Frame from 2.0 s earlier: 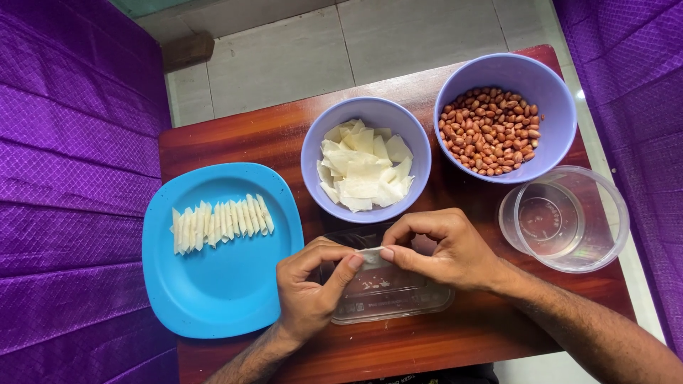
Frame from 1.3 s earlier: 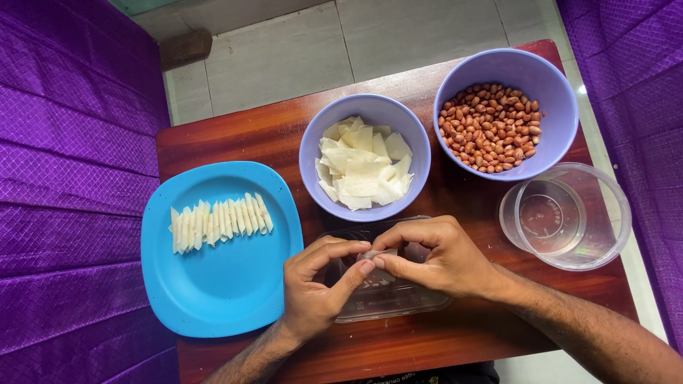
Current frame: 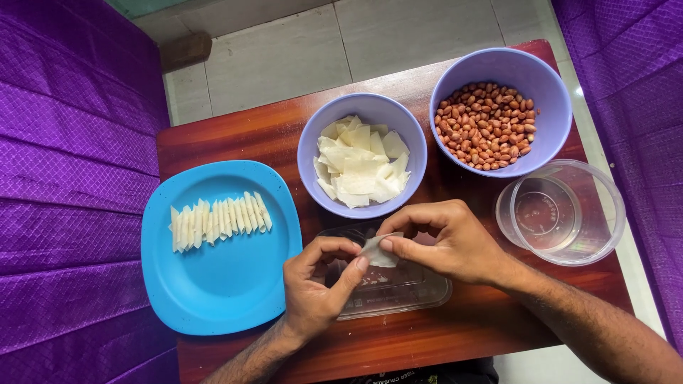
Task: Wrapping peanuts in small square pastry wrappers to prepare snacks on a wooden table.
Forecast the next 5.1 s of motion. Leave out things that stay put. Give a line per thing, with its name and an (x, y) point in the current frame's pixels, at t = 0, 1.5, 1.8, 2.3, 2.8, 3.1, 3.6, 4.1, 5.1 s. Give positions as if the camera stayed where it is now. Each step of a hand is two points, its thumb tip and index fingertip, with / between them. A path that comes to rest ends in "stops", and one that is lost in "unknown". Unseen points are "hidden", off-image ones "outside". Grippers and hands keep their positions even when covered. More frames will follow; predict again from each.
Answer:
small square white pastry wrapper: (378, 252) (382, 270) (389, 273) stops
left hand: (364, 260)/(358, 252) (353, 258)/(344, 260) (382, 268)/(377, 261) (387, 276)/(384, 271) (382, 279)/(394, 278) (407, 295)/(409, 296) (450, 145)/(451, 133) (446, 122)/(448, 120) (438, 114)/(448, 116)
right hand: (383, 246)/(378, 242) (384, 274)/(380, 253) (392, 263)/(401, 252) (397, 274)/(408, 266) (505, 133)/(494, 126) (481, 132)/(455, 122) (502, 101)/(490, 100) (491, 96)/(495, 101) (477, 132)/(485, 127)

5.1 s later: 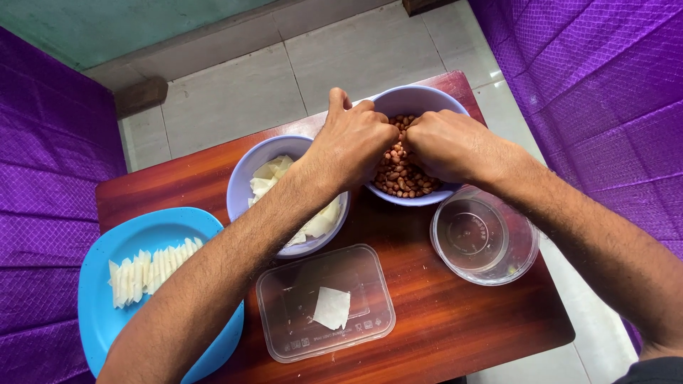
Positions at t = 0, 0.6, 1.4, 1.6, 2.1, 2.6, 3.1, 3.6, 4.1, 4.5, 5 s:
pinch of reddish-brown peanuts: hidden hidden hidden hidden hidden (412, 127) (412, 128) (397, 141) (408, 135) (397, 142) (351, 278)
left hand: (375, 144)/(384, 145) (379, 144)/(384, 145) (380, 142)/(379, 148) (382, 145)/(382, 153) (376, 146)/(380, 154) (385, 142)/(389, 142) (383, 148)/(387, 134) (381, 154)/(383, 143) (360, 154)/(353, 148) (338, 210)/(335, 199) (336, 331)/(323, 322)
right hand: (417, 156)/(423, 151) (411, 155)/(414, 149) (429, 134)/(423, 129) (424, 149)/(414, 136) (417, 138)/(406, 135) (417, 124)/(413, 123) (414, 126)/(408, 125) (400, 144)/(395, 142) (409, 136)/(416, 136) (410, 152)/(388, 124) (357, 277)/(345, 273)

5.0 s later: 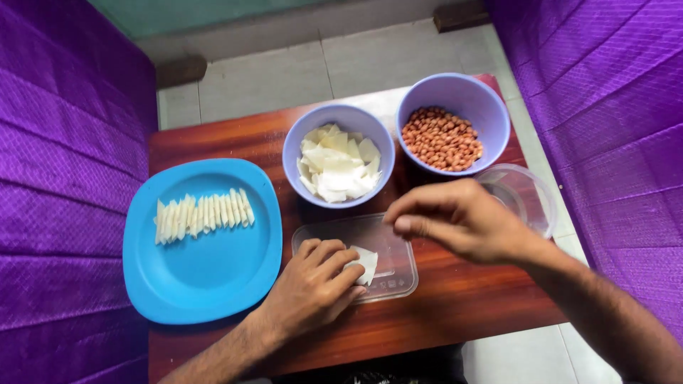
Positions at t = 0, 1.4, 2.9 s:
small square white pastry wrapper: (362, 265) (352, 252) (349, 249)
left hand: (366, 283)/(355, 273) (349, 271)/(347, 267) (350, 264)/(346, 266)
right hand: (399, 226)/(387, 223) (367, 267)/(361, 266) (362, 267)/(355, 263)

